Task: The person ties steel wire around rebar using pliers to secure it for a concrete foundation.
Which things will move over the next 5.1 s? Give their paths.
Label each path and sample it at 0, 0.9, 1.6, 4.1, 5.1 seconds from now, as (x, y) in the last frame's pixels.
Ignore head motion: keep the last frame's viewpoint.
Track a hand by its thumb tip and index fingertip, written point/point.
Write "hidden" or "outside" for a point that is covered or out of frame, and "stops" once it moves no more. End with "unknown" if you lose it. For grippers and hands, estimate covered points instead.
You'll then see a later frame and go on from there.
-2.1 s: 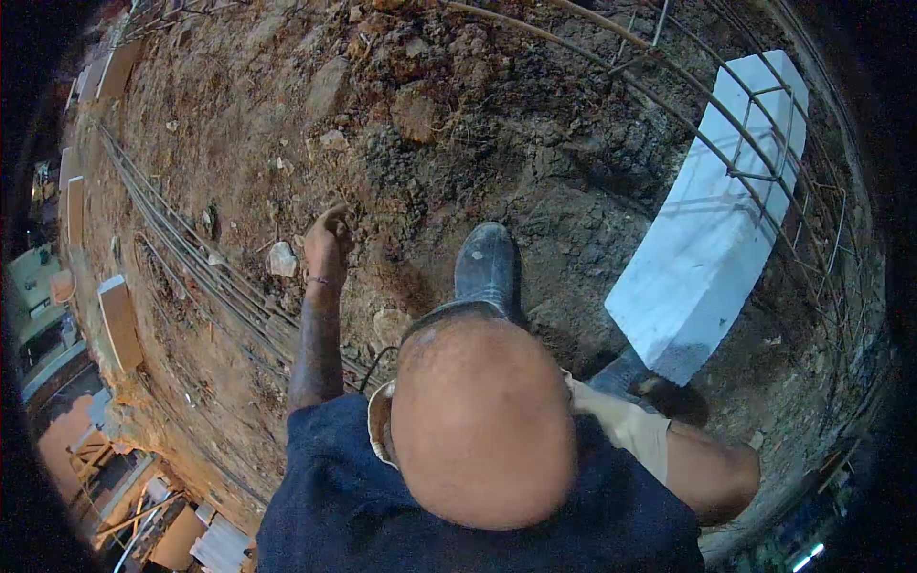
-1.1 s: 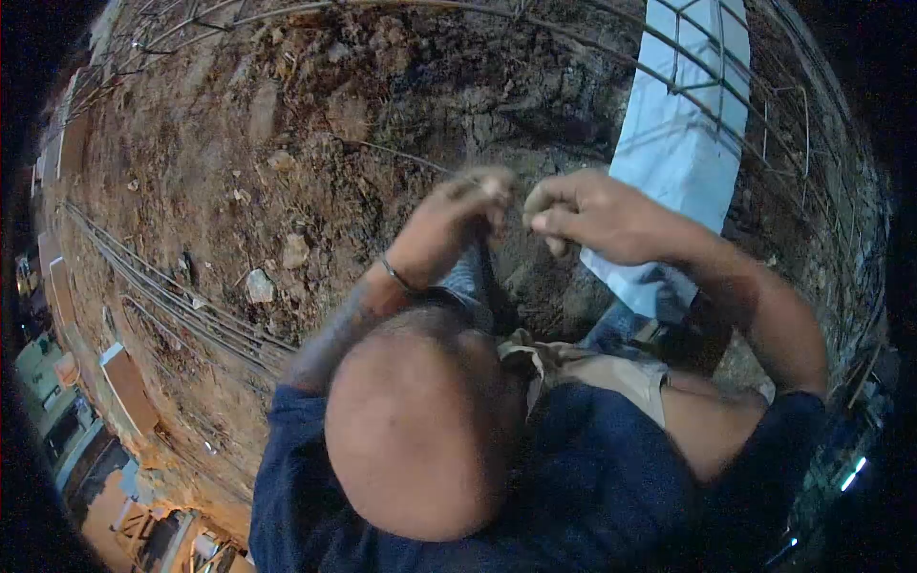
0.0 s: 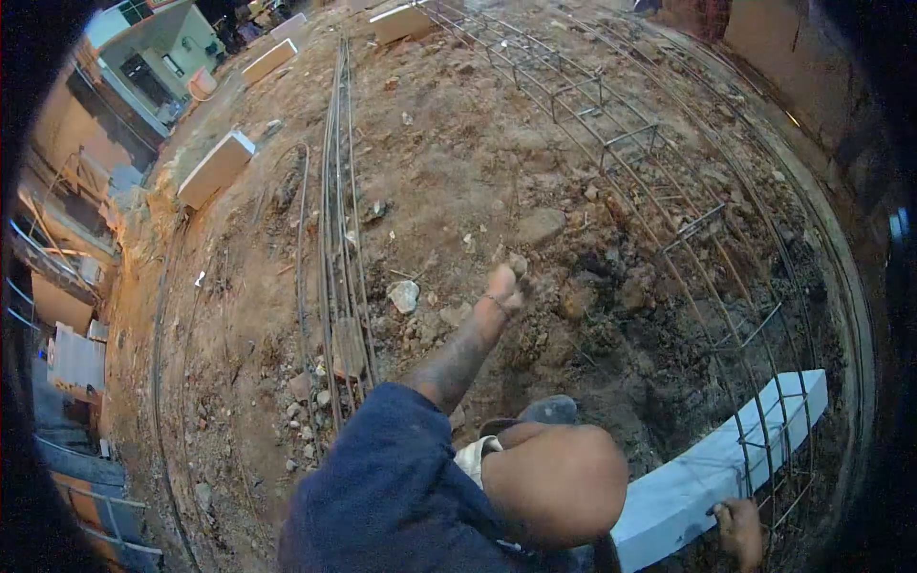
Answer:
thin steel tie wire: (513, 261) (451, 191) (845, 424) (794, 528) (770, 522)
left hand: (514, 257)/(523, 259) (437, 179)/(463, 182) (847, 420)/(848, 409) unknown
right hand: (721, 506)/(720, 508) (764, 529)/(765, 527) (774, 560)/outside (759, 536)/(757, 545) (731, 527)/(747, 509)

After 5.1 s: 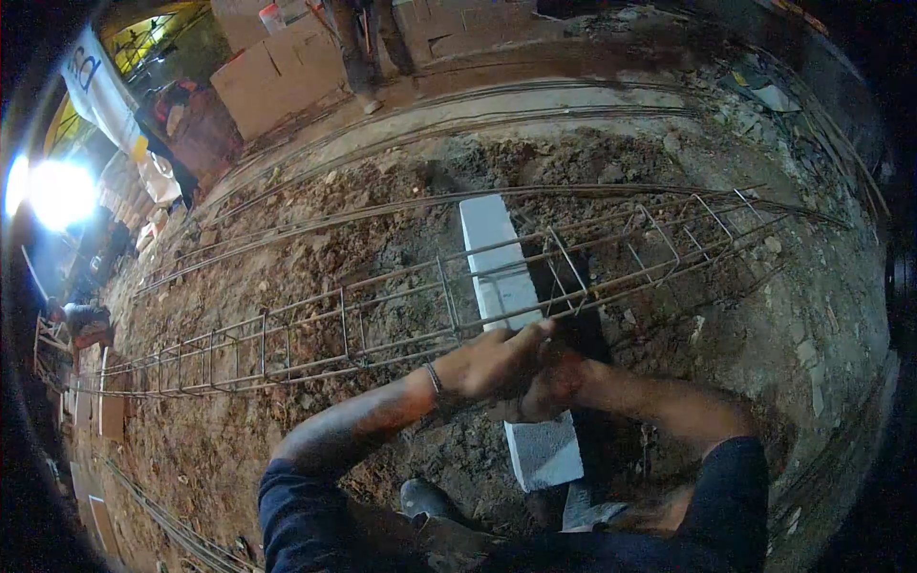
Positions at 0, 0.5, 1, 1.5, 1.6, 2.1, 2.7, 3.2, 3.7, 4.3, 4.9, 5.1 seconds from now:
thin steel tie wire: (533, 344) (536, 345) (534, 344) (542, 317) (517, 318) (542, 286) (567, 294) (556, 311) (551, 308) (531, 318) (520, 314) (546, 329)
left hand: (532, 356)/(536, 344) (532, 332)/(542, 337) (543, 330)/(550, 336) (538, 321)/(538, 300) (509, 291)/(517, 288) (510, 298)/(509, 331) (535, 308)/(544, 310) (543, 312)/(548, 325) (518, 335)/(533, 338) (480, 328)/(498, 315) (486, 324)/(493, 315) (505, 337)/(522, 331)
right hand: (513, 403)/(496, 384) (511, 397)/(517, 388) (517, 399)/(532, 390) (544, 379)/(537, 367) (543, 367)/(537, 343) (633, 218)/(612, 211) (609, 227)/(597, 233) (581, 302)/(592, 292) (567, 316)/(563, 287) (565, 325)/(561, 317) (556, 330)/(564, 320) (571, 326)/(579, 335)

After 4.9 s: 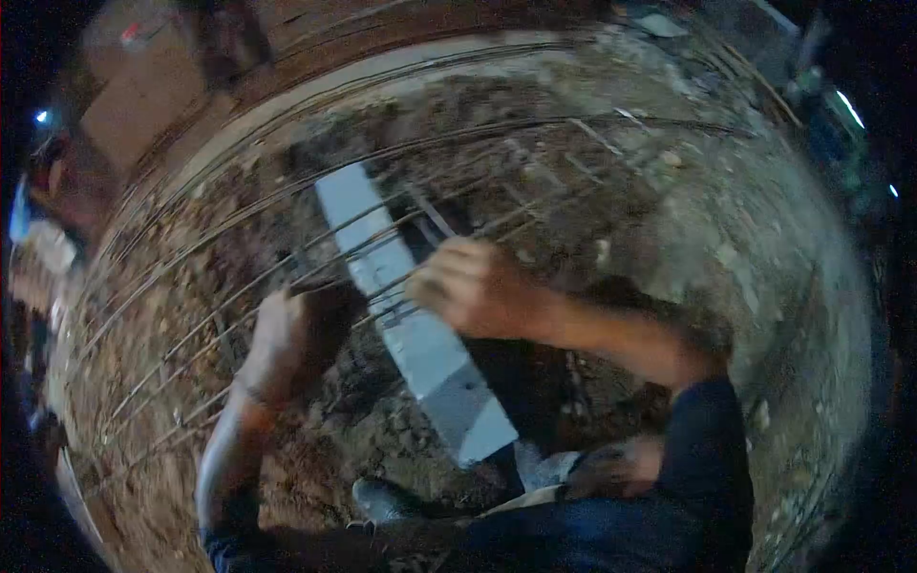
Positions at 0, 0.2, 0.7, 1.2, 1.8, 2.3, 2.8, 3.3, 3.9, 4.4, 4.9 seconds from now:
steel pliers: (576, 384) (576, 384) (576, 384) (576, 384) (576, 384) (576, 384) (576, 384) (576, 384) (617, 339) (657, 298) (624, 229)
thin steel tie wire: (375, 294) (403, 306) (389, 303) (416, 376) (579, 335) (568, 199) hidden hidden hidden hidden (532, 184)
left hand: (341, 315)/(348, 302) (359, 328)/(374, 317) (350, 328)/(357, 308) (395, 412)/(409, 378) (555, 361)/(559, 348) (573, 181)/(537, 177) (546, 202)/(539, 181) (541, 188)/(525, 175) (551, 191)/(540, 196) (552, 199)/(544, 201) (536, 181)/(519, 199)
right hand: (421, 301)/(427, 288) (433, 295)/(448, 301) (425, 305)/(430, 291) (488, 361)/(477, 351) (660, 247)/(647, 246) (695, 213)/(682, 209) (647, 241)/(640, 244) (571, 354)/(577, 338) (624, 361)/(635, 351) (664, 280)/(667, 268) (621, 230)/(610, 228)

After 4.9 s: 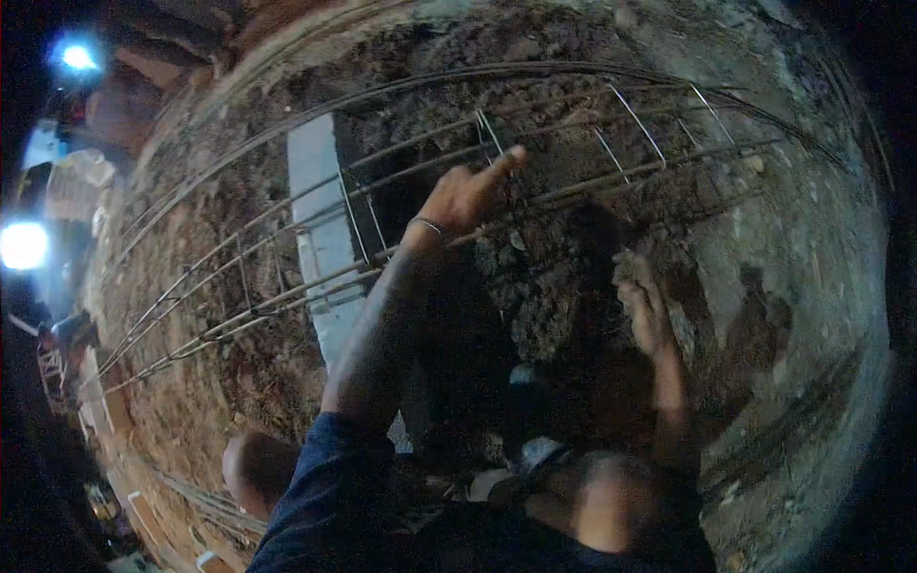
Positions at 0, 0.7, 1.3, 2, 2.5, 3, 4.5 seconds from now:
steel pliers: (628, 272) (603, 300) (534, 244) (628, 282) (652, 288) (654, 295) (640, 377)
thin steel tie wire: (504, 179) (507, 191) (511, 196) (529, 216) (530, 223) (557, 257) (634, 357)
left hand: (506, 180)/(485, 195) (504, 162)/(489, 160) (524, 176)/(517, 161) (542, 186)/(528, 178) (533, 186)/(518, 178) (613, 347)/(605, 315) (630, 361)/(629, 365)
right hand: (615, 280)/(606, 265) (596, 286)/(596, 282) (538, 239)/(538, 222) (626, 282)/(623, 277) (679, 265)/(668, 266) (678, 279)/(671, 279) (644, 367)/(642, 366)

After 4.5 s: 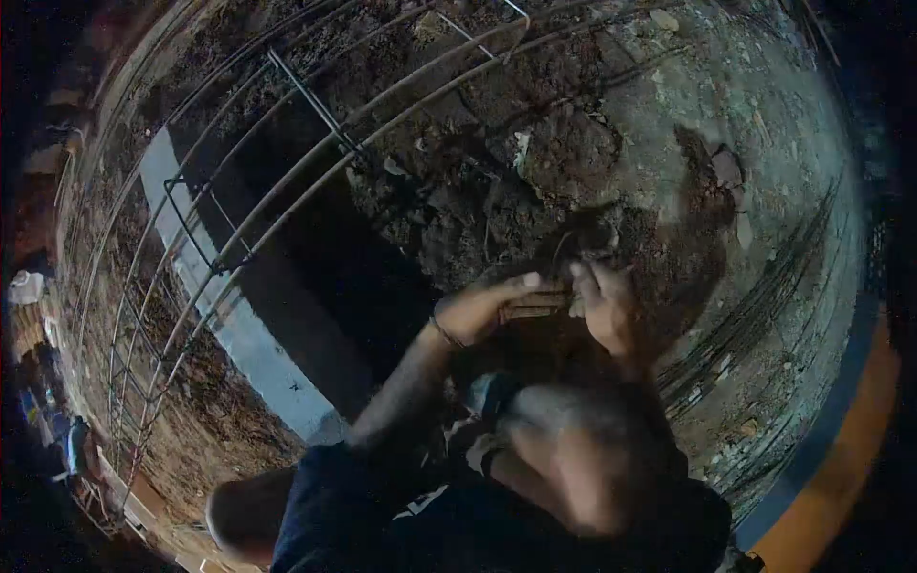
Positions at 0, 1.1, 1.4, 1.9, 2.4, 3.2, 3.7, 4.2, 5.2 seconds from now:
steel pliers: (580, 279) (581, 268) (597, 170) (439, 180) (384, 146) (366, 150) (376, 145) (373, 157) hidden
thin steel tie wire: (559, 265) (567, 295) (560, 272) (396, 201) (320, 129) (325, 148) (338, 136) (336, 145) (298, 100)
left hand: (545, 279)/(553, 278) (558, 314)/(558, 313) (545, 314)/(527, 311) (386, 245)/(346, 210) (303, 95)/(308, 97) (314, 160)/(299, 145) (302, 165)/(328, 143) (312, 131)/(309, 134) (306, 115)/(304, 130)
right hand: (577, 271)/(577, 268) (599, 238)/(572, 237) (604, 164)/(585, 149) (464, 193)/(441, 180) (389, 142)/(378, 138) (375, 142)/(373, 138) (353, 159)/(380, 132) (379, 156)/(386, 129) (134, 118)/(125, 104)

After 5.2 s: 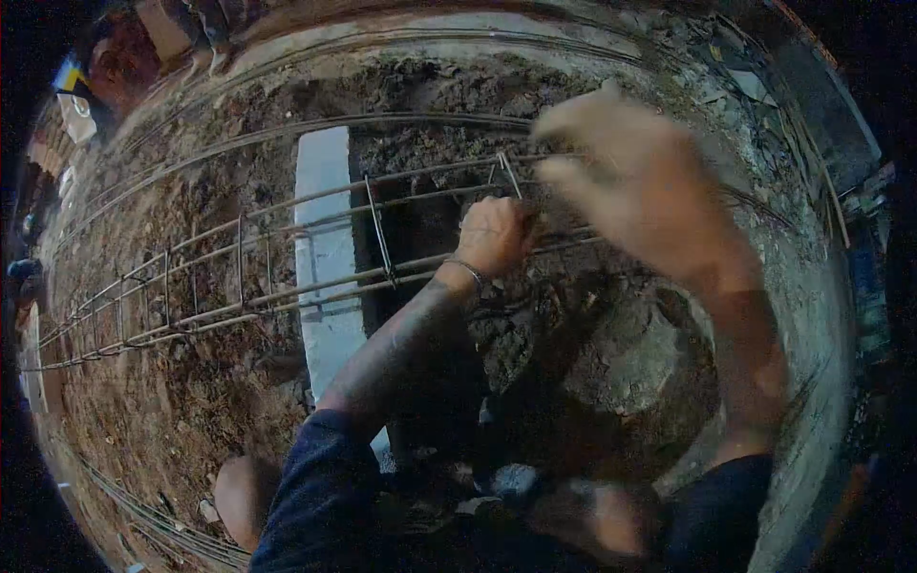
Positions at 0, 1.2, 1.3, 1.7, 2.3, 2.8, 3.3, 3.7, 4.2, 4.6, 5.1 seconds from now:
steel pliers: hidden hidden hidden hidden (562, 321) (573, 321) (621, 278) (605, 235) (565, 218) (597, 209) (573, 191)
thin steel tie wire: (536, 208) (543, 232) (545, 229) (567, 284) (530, 250) (554, 256) (545, 242) (534, 239) (526, 238) (527, 237) (542, 231)
left hand: (540, 220)/(524, 226) (538, 217)/(523, 220) (538, 220)/(520, 222) (549, 257)/(549, 238) (511, 250)/(506, 225) (557, 251)/(565, 249) (554, 271)/(553, 254) (548, 273)/(550, 258) (544, 273)/(551, 256) (553, 272)/(548, 256) (611, 210)/(596, 192)
right hand: (582, 177)/(573, 161) (553, 242)/(552, 233) (557, 238)/(556, 229) (548, 233)/(549, 231) (546, 338)/(558, 317) (565, 342)/(574, 333) (647, 292)/(643, 288) (618, 243)/(634, 231) (584, 226)/(612, 219) (641, 203)/(653, 180) (593, 210)/(636, 188)

